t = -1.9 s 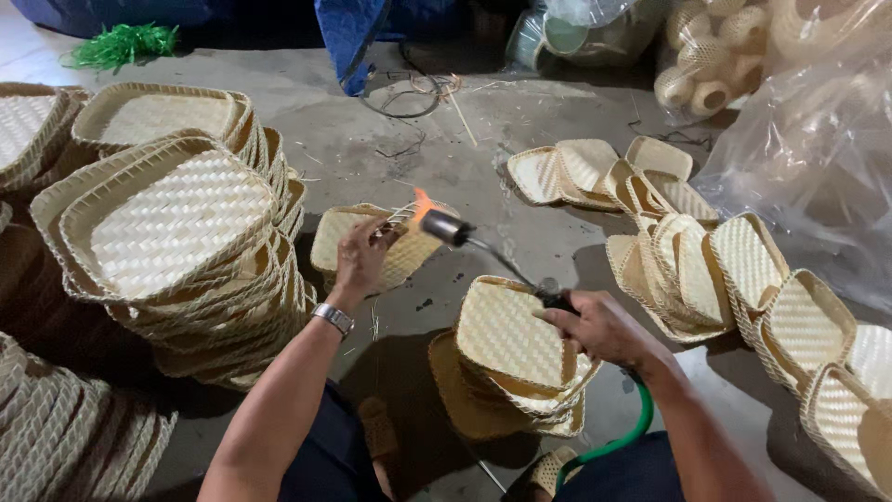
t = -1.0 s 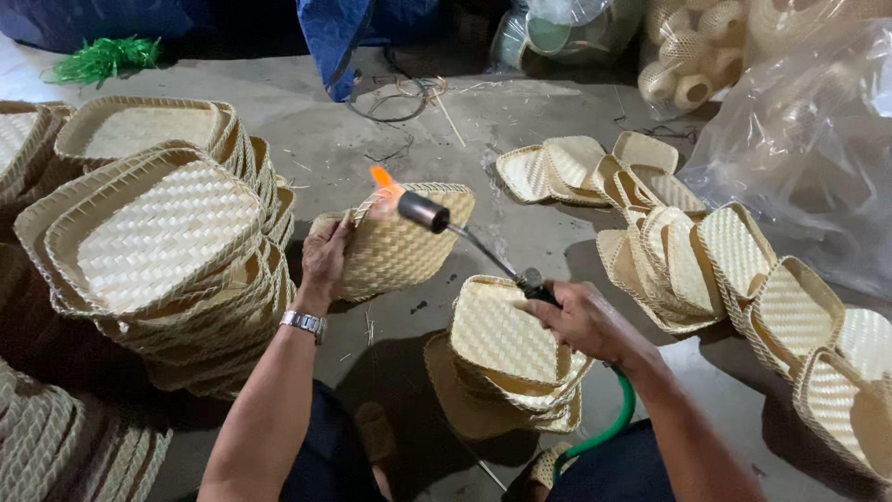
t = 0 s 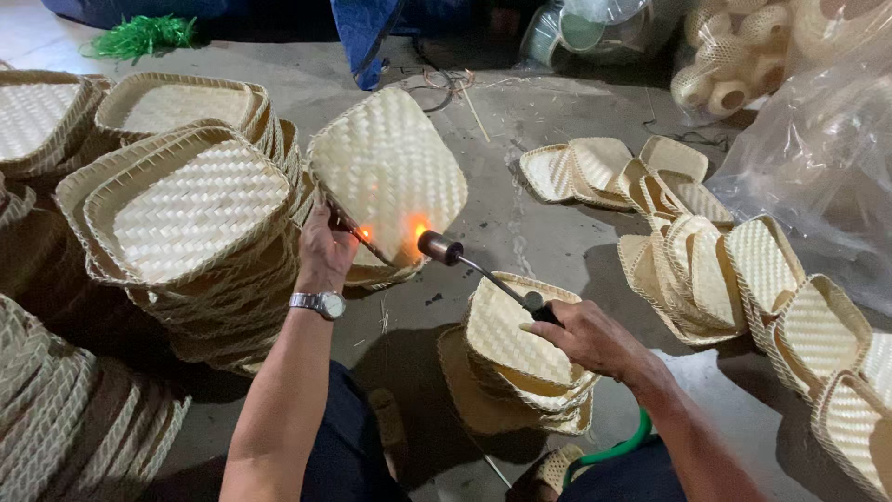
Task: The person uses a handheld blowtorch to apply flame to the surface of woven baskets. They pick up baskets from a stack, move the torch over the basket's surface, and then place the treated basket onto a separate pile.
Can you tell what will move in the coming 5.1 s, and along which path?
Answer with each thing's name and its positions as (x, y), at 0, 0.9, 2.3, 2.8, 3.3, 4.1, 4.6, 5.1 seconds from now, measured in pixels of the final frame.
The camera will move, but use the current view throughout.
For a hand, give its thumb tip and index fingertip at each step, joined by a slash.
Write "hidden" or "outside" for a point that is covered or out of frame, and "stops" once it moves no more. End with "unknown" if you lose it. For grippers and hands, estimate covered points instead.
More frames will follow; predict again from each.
blowtorch with green hose: (491, 278) (546, 257) (569, 235) (527, 247) (513, 280) (595, 237) (593, 233) (622, 238)
square woven basket: (389, 176) (388, 175) (423, 232) (434, 234) (422, 227) (384, 210) (373, 236) (373, 236)
left hand: (323, 205)/(328, 199) (313, 203)/(326, 185) (350, 209)/(357, 207) (370, 212)/(371, 205) (358, 212)/(361, 210) (409, 236)/(396, 225) (493, 337)/(473, 329) (403, 269)/(392, 284)
right hand: (531, 329)/(538, 331) (575, 309)/(591, 333) (604, 284)/(607, 308) (560, 302)/(566, 318) (552, 322)/(573, 339) (610, 295)/(628, 318) (606, 287)/(624, 311) (641, 301)/(655, 325)

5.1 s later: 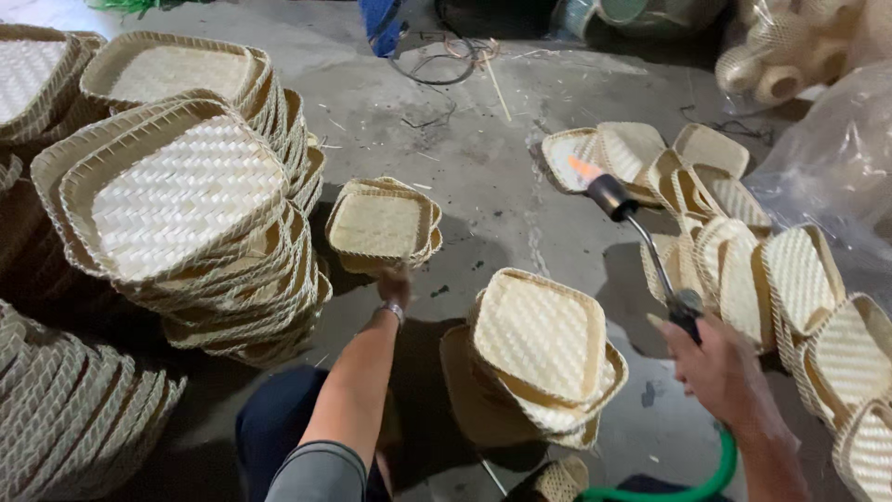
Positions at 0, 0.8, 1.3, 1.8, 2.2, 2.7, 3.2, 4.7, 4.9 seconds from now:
blowtorch with green hose: (654, 254) (646, 279) (638, 266) (633, 269) (567, 265) (565, 253) (598, 242) (566, 299) (562, 296)
square woven basket: (539, 336) (539, 336) (539, 336) (526, 309) (502, 267) (473, 236) (470, 216) (464, 179) (460, 176)
left hand: (410, 260)/(399, 273) (396, 253)/(395, 258) (469, 272)/(462, 274) (489, 263)/(486, 272) (461, 221)/(461, 227) (416, 204)/(425, 197) (399, 195)/(409, 179) (386, 184)/(394, 165) (385, 183)/(391, 164)
right hand: (669, 327)/(681, 354) (675, 360)/(672, 354) (651, 329)/(670, 341) (651, 337)/(672, 361) (592, 330)/(611, 346) (582, 313)/(598, 315) (606, 305)/(634, 320) (590, 353)/(604, 360) (589, 349)/(604, 364)

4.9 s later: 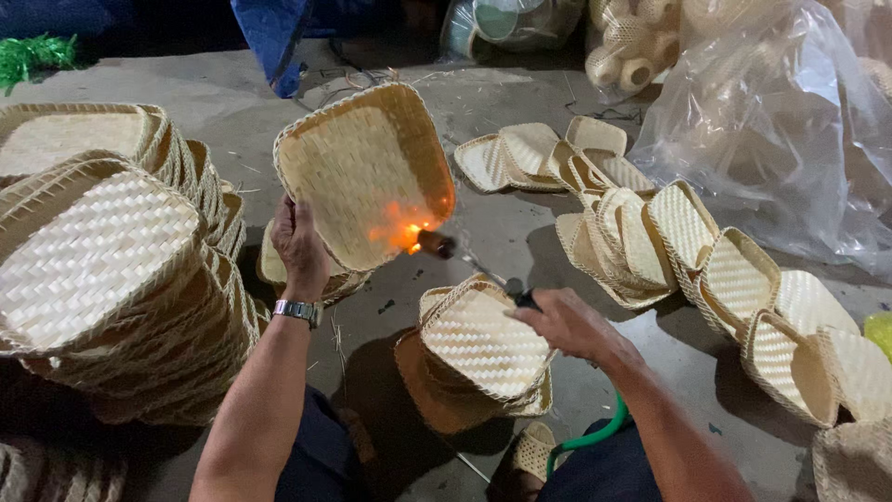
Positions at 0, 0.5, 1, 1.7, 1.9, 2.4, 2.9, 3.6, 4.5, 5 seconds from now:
blowtorch with green hose: (484, 271) (496, 224) (600, 175) (525, 203) (511, 227) (467, 275) (487, 266) (507, 262) (495, 230) (457, 282)
square woven basket: (364, 176) (404, 205) (475, 209) (463, 334) (426, 251) (361, 188) (351, 185) (361, 192) (400, 223) (386, 212)
left hand: (302, 199)/(305, 181) (333, 212)/(340, 203) (392, 250)/(394, 242) (415, 261)/(413, 275) (364, 228)/(366, 242) (293, 202)/(306, 222) (283, 203)/(297, 212) (292, 202)/(304, 216) (332, 211)/(337, 228) (324, 205)/(330, 217)
right hand: (514, 310)/(530, 322) (520, 276)/(536, 283) (560, 232)/(574, 244) (532, 259)/(541, 271) (534, 277)/(541, 297) (500, 324)/(518, 325) (513, 302)/(531, 310) (533, 301)/(545, 314) (520, 272)/(530, 296) (498, 315)/(522, 332)

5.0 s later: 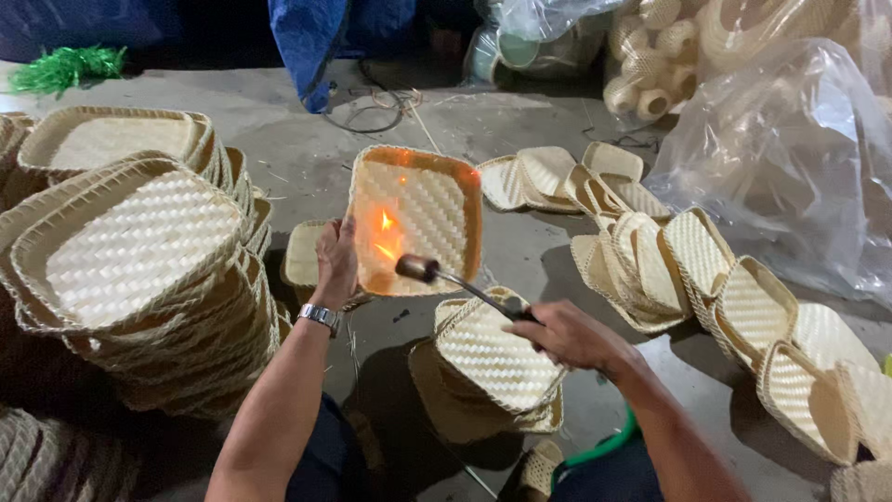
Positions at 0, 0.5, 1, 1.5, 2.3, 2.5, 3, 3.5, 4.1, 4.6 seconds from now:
blowtorch with green hose: (475, 291) (499, 259) (520, 271) (479, 280) (566, 244) (560, 251) (501, 255) (521, 249) (495, 249) (471, 273)
square woven basket: (414, 220) (434, 262) (426, 253) (411, 219) (376, 264) (381, 243) (401, 249) (396, 234) (419, 223) (410, 198)
left hand: (350, 213)/(354, 226) (388, 238)/(387, 216) (376, 240)/(366, 211) (362, 228)/(356, 211) (371, 254)/(370, 253) (364, 240)/(351, 235) (359, 226)/(362, 236) (340, 223)/(350, 225) (352, 230)/(363, 230) (354, 230)/(361, 226)
right hand: (514, 325)/(537, 344) (516, 292)/(536, 306) (534, 302)/(558, 324) (513, 320)/(537, 342) (579, 285)/(595, 316) (575, 292)/(590, 320) (527, 301)/(540, 322) (546, 291)/(546, 308) (530, 294)/(542, 319) (506, 317)/(520, 331)

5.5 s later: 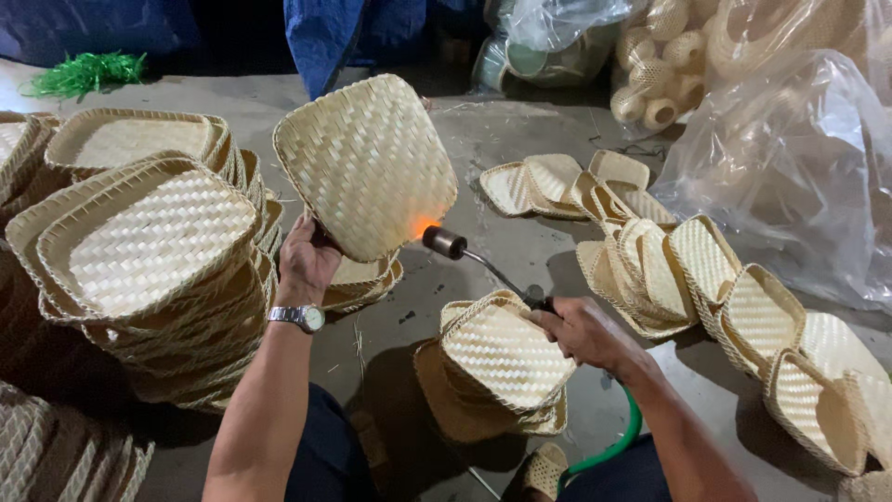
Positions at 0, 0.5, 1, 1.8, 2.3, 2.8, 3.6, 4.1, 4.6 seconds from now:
blowtorch with green hose: (498, 275) (533, 262) (541, 256) (531, 243) (487, 290) (568, 249) (559, 243) (559, 257) (486, 269)
square woven basket: (365, 166) (370, 181) (383, 218) (403, 225) (405, 225) (355, 214) (330, 252) stops
square woven basket: (509, 351) (509, 351) (509, 351) (509, 351) (509, 351) (509, 351) (512, 344) (488, 323) (444, 272)
left hand: (306, 216)/(318, 200) (296, 216)/(312, 201) (302, 229)/(310, 216) (333, 234)/(339, 226) (340, 226)/(353, 229) (376, 242)/(356, 215) (447, 349)/(435, 335) (423, 292)/(422, 294) (387, 247)/(383, 232)
right hand: (534, 310)/(550, 331) (561, 304)/(571, 327) (574, 298)/(581, 326) (560, 289)/(572, 317) (523, 323)/(533, 339) (597, 301)/(602, 321) (577, 291)/(588, 314) (580, 300)/(595, 323) (521, 307)/(532, 317)

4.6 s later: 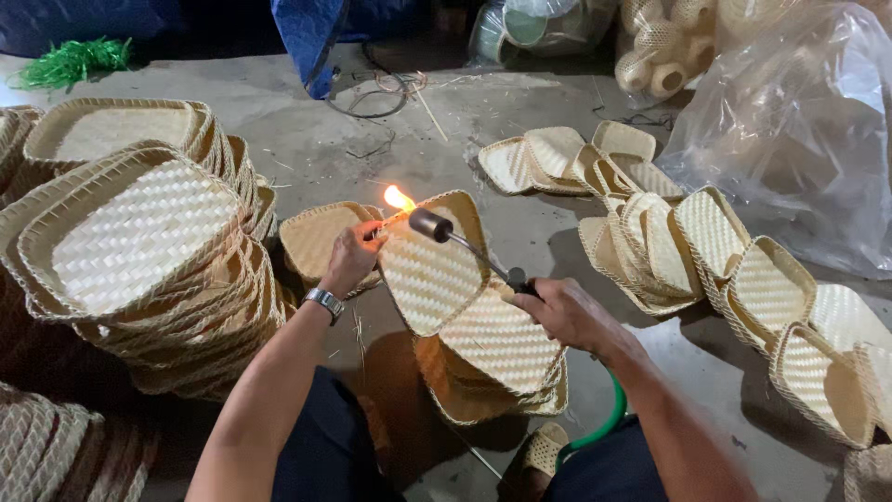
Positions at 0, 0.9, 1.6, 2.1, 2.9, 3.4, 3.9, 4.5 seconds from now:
blowtorch with green hose: (482, 258) (532, 244) (532, 258) (519, 258) (593, 187) (589, 186) (560, 209) (478, 286)
square woven basket: (433, 264) (419, 239) (398, 208) (401, 207) (453, 189) (499, 248) (460, 288) (378, 200)
left hand: (384, 237)/(379, 221) (357, 231)/(354, 215) (338, 221)/(340, 204) (343, 224)/(340, 206) (389, 239)/(391, 235) (419, 246)/(393, 217) (396, 241)/(398, 252) (337, 215)/(339, 221)
right hand: (518, 296)/(529, 305) (546, 281)/(570, 304) (550, 294)/(579, 319) (538, 295)/(560, 319) (558, 250)/(576, 268) (571, 265)/(590, 279) (567, 266)/(582, 286) (513, 318)/(532, 334)

